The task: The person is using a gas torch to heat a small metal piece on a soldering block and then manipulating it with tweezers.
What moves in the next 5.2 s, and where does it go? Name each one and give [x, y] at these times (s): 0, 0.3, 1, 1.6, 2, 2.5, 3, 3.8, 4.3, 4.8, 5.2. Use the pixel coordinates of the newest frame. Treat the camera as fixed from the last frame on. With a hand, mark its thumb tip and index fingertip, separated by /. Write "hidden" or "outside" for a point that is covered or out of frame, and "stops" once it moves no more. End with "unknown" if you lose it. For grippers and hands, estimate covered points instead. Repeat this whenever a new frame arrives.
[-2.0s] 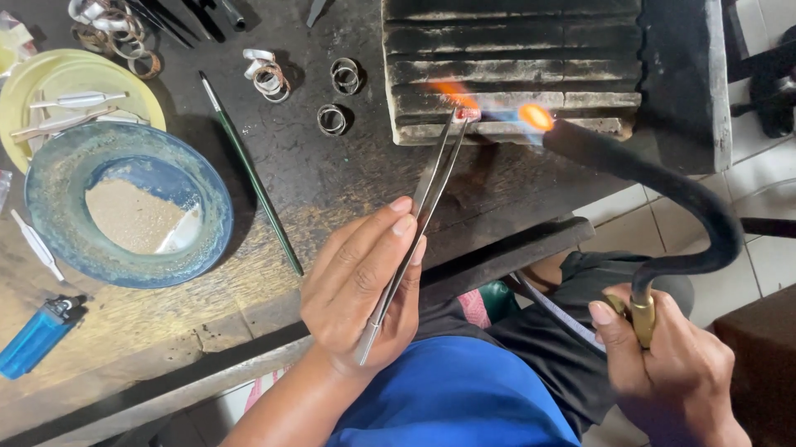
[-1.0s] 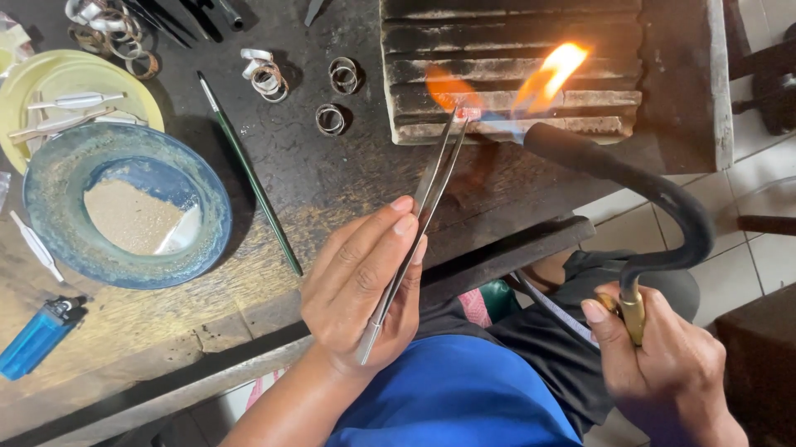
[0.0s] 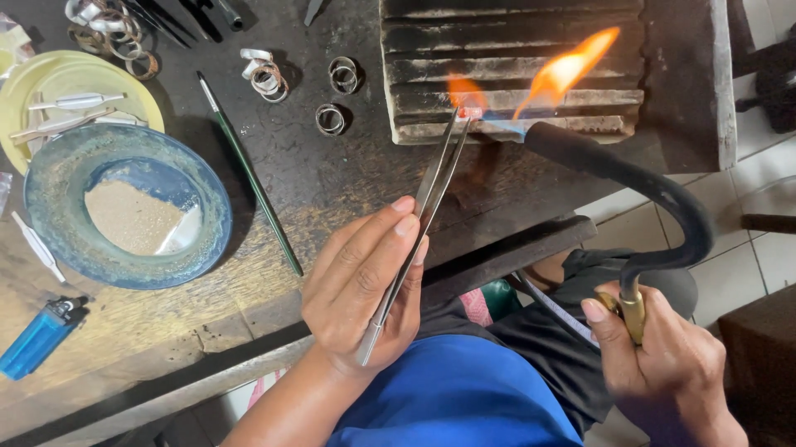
left hand: [421, 242]/[412, 226] [420, 243]/[411, 227] [421, 241]/[412, 226] [420, 243]/[410, 226] [421, 241]/[412, 225] [421, 241]/[412, 225] [421, 239]/[413, 223] [412, 244]/[401, 227] [400, 242]/[388, 224] [412, 248]/[400, 228] [418, 245]/[404, 228]
right hand: [597, 309]/[609, 295] [597, 310]/[609, 296] [601, 310]/[612, 294] [600, 311]/[612, 295] [602, 313]/[611, 300] [602, 311]/[609, 297] [600, 311]/[611, 299] [628, 303]/[619, 303] [607, 303]/[616, 294] [618, 302]/[620, 292] [600, 313]/[605, 296]

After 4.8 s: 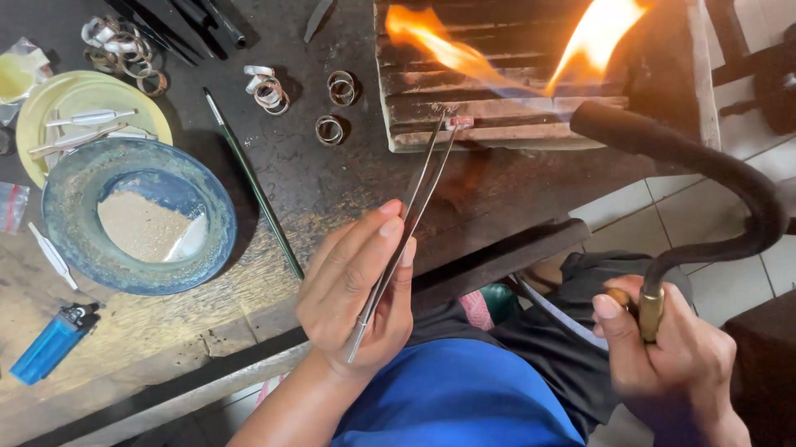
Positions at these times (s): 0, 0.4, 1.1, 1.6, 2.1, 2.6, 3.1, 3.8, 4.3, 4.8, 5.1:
right hand: [614, 300]/[615, 290] [597, 311]/[602, 295] [597, 313]/[606, 296] [597, 312]/[604, 295] [599, 312]/[608, 296] [596, 307]/[611, 297] [596, 306]/[610, 294] [596, 306]/[606, 295] [595, 307]/[607, 295] [599, 307]/[609, 291] [603, 302]/[604, 291]

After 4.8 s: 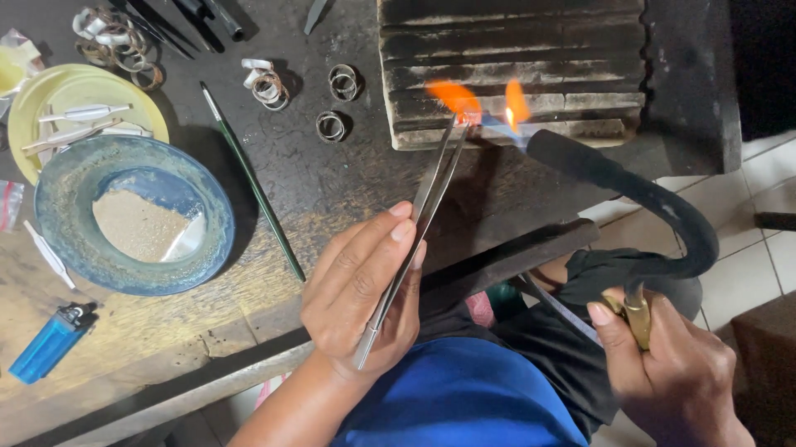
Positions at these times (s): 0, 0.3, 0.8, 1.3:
left hand: [420, 246]/[407, 232] [416, 247]/[407, 232] [405, 249]/[389, 234] [406, 250]/[393, 233]
right hand: [609, 310]/[619, 294] [613, 305]/[614, 294] [630, 279]/[610, 295] [624, 275]/[609, 279]

